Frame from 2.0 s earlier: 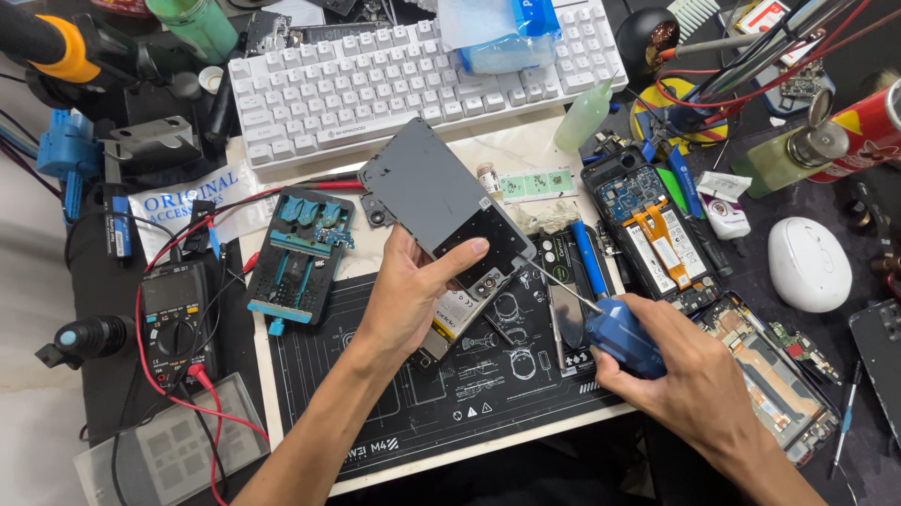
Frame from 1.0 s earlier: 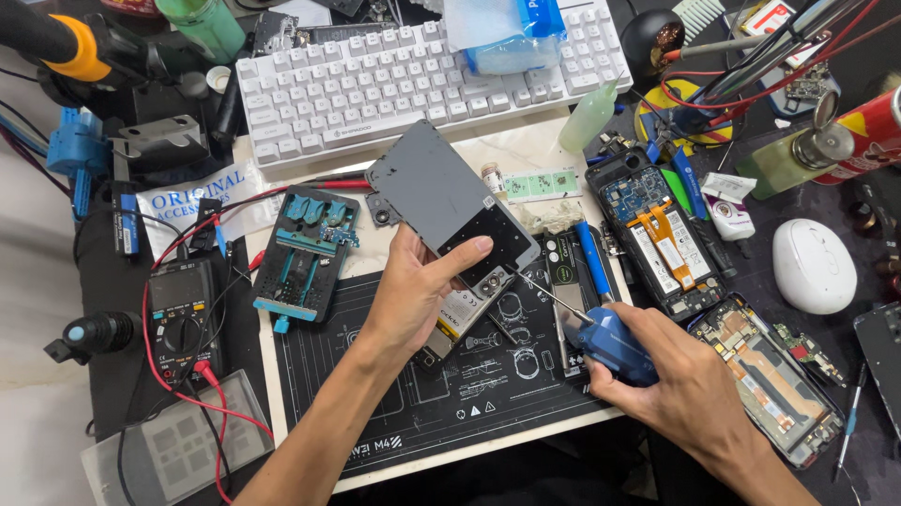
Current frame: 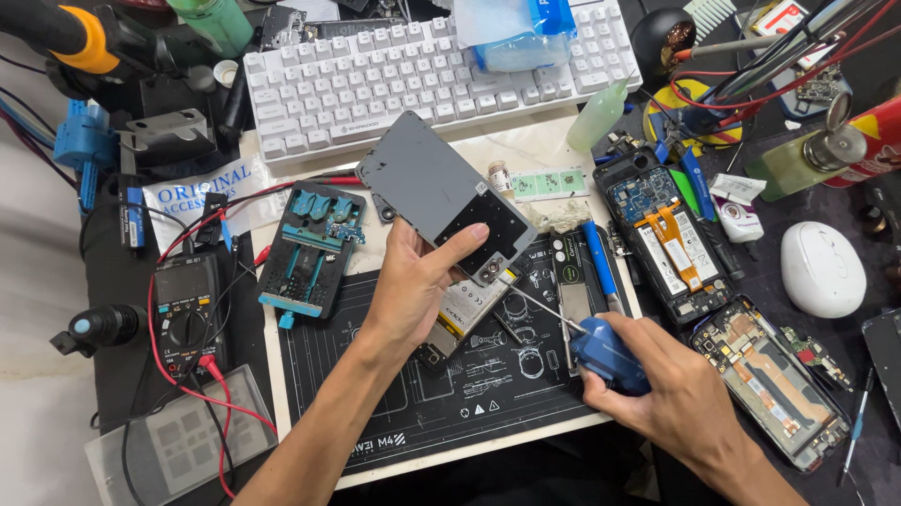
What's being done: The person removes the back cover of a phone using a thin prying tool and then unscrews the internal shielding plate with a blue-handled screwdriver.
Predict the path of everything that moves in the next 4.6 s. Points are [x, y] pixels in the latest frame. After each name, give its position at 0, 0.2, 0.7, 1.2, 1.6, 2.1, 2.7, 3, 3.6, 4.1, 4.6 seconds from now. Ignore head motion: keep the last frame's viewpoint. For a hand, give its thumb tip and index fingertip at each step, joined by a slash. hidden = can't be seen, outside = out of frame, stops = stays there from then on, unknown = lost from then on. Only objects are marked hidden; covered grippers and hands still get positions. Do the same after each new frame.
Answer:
grey phone back cover: [445, 198] [449, 198] [506, 237] [636, 363] [674, 397] [666, 441] [678, 454] [687, 408] [682, 411] [689, 426] [691, 434]
blue electric screwdriver tool: [610, 356] [618, 346] [650, 350] [688, 383] [711, 418] [706, 460] [721, 483] [729, 435] [720, 440] [732, 464] [731, 471]
left hand: [478, 231]/[467, 204] [481, 234]/[467, 205] [519, 287]/[512, 244] [587, 345]/[582, 295] [566, 420]/[563, 397] [523, 485]/[519, 467] outside/[520, 505] [550, 477]/[544, 418] [568, 443]/[554, 424] [575, 493]/[556, 469] outside/[547, 489]
right hand: [590, 377]/[605, 317] [595, 366]/[615, 309] [638, 379]/[629, 322] [677, 411]/[642, 359] [699, 487]/[665, 389] outside/[659, 430] outside/[677, 451] [735, 503]/[672, 406] [725, 503]/[669, 406] outside/[680, 425] outside/[683, 431]

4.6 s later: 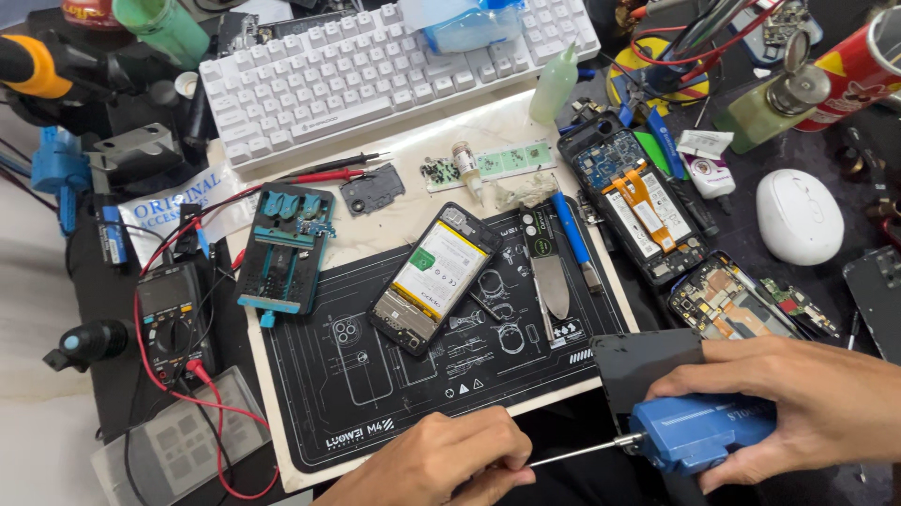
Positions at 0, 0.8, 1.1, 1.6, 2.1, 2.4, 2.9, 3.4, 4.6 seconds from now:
grey phone back cover: [657, 399] [666, 335] [655, 337] [646, 338] [650, 339] [660, 357] [656, 365] [654, 345] [697, 328]
blue electric screwdriver tool: [697, 432] [703, 358] [696, 353] [684, 350] [682, 356] [696, 378] [692, 389] [690, 362] [736, 350]
left hand: [526, 482]/[506, 467] [543, 352]/[539, 329] [532, 346]/[539, 329] [539, 355]/[522, 343] [526, 359]/[509, 342] [531, 405]/[510, 388] [517, 433]/[505, 414] [513, 413]/[494, 364] [503, 405]/[493, 388]
right hand: [718, 489]/[651, 398] [702, 410]/[661, 340] [695, 403]/[652, 338] [681, 397]/[640, 323] [669, 409]/[643, 331] [702, 431]/[643, 350] [713, 444]/[645, 362] [700, 415]/[646, 341] [770, 393]/[699, 320]

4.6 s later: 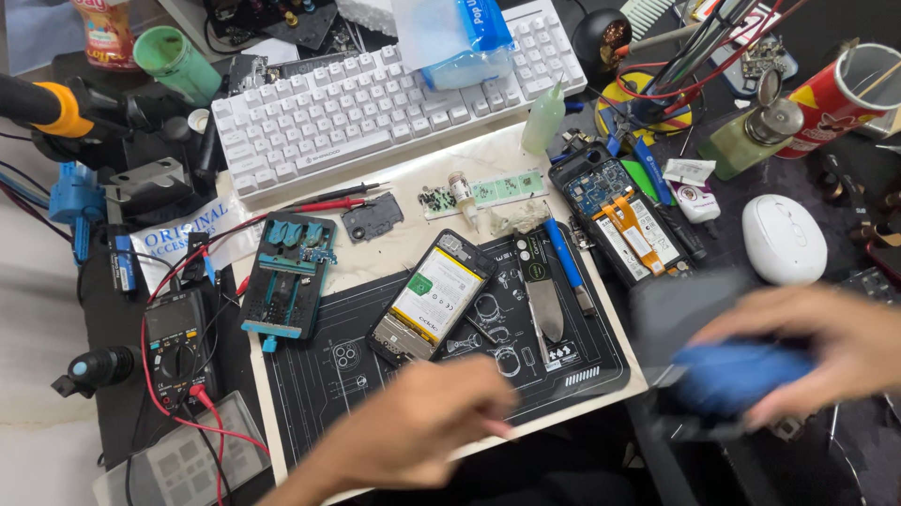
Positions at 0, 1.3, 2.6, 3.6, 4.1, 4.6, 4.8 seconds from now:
grey phone back cover: [693, 354] [510, 267] [391, 261] [397, 261] [399, 261] [380, 257] [399, 267]
blue electric screwdriver tool: [732, 377] [655, 333] [602, 335] [603, 341] [602, 345] [601, 354] [617, 351]
left hand: [502, 432]/[492, 416] [517, 302]/[528, 281] [422, 281]/[419, 215] [425, 281]/[422, 218] [428, 282]/[426, 220] [416, 269]/[404, 207] [433, 280]/[406, 211]
right hand: [767, 421]/[695, 346] [658, 376]/[619, 308] [590, 363]/[593, 299] [592, 367]/[587, 301] [586, 374]/[581, 301] [590, 386]/[582, 322] [613, 376]/[587, 323]

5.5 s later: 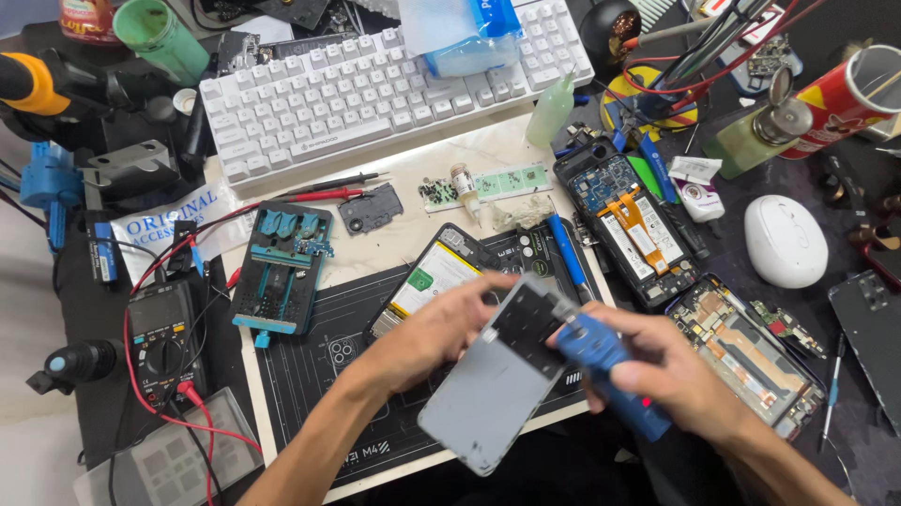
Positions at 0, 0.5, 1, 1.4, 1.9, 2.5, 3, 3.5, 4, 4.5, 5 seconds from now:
grey phone back cover: [503, 374] [420, 310] [425, 319] stops
blue electric screwdriver tool: [608, 368] [634, 320] [615, 318] [613, 320] [612, 320] [612, 324] stops
left hand: [493, 304]/[529, 277] [443, 287]/[448, 232] [446, 299]/[455, 245] stops
right hand: [619, 372]/[561, 340] [613, 348]/[615, 275] [596, 346]/[601, 279] [592, 350]/[598, 282] [591, 350]/[601, 284] [597, 351]/[601, 284] [591, 356]/[591, 288] [591, 354]/[595, 286] [592, 360]/[590, 291] [592, 357]/[594, 290] [595, 357]/[597, 287]

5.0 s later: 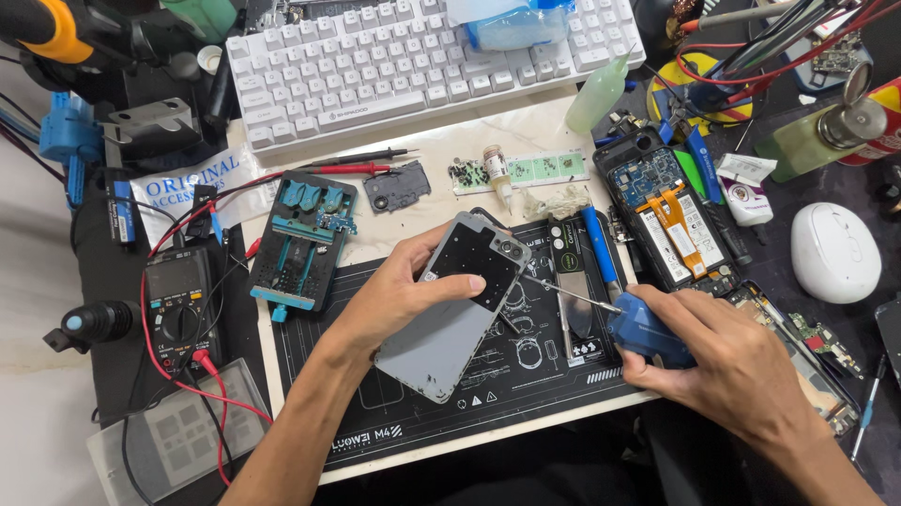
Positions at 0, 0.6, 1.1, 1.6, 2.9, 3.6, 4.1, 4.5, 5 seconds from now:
blue electric screwdriver tool: [648, 330] [648, 330] [647, 332] [646, 333] [658, 326] [652, 330] [651, 332] [629, 345] [626, 347]
right hand: [627, 358]/[637, 287] [629, 360]/[638, 288] [624, 359]/[635, 288] [625, 360]/[632, 291] [635, 354]/[648, 284] [630, 358]/[644, 286] [627, 357]/[637, 287] [610, 373]/[615, 300] [610, 372]/[612, 305]

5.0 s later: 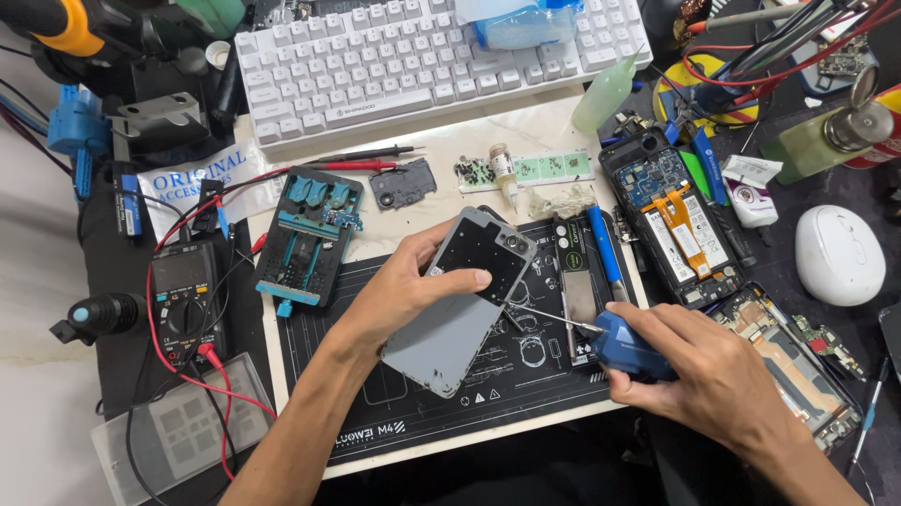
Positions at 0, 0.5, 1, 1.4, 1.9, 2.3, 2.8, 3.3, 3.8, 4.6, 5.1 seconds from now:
grey phone back cover: [458, 301] [455, 294] [453, 292] [451, 289] [451, 286] [449, 284] [448, 281] [450, 283] [453, 278] [599, 401] [641, 397]
blue electric screwdriver tool: [631, 347] [615, 359] [616, 352] [613, 354] [616, 355] [613, 358] [611, 364] [616, 349] [616, 365] [660, 383] [682, 371]
left hand: [486, 281]/[495, 231] [480, 273]/[486, 218] [477, 269]/[479, 211] [474, 264]/[481, 210] [472, 263]/[475, 210] [469, 259]/[472, 206] [468, 255]/[473, 212] [474, 258]/[478, 211] [473, 254]/[478, 210] [538, 296]/[543, 293] [528, 297]/[534, 293]
right hand: [613, 372]/[616, 304] [599, 385]/[592, 318] [601, 374]/[597, 311] [600, 378]/[596, 314] [605, 377]/[599, 314] [603, 382]/[595, 318] [599, 388]/[590, 322] [602, 375]/[601, 308] [603, 393]/[593, 328] [639, 393]/[603, 340] [664, 432]/[649, 367]

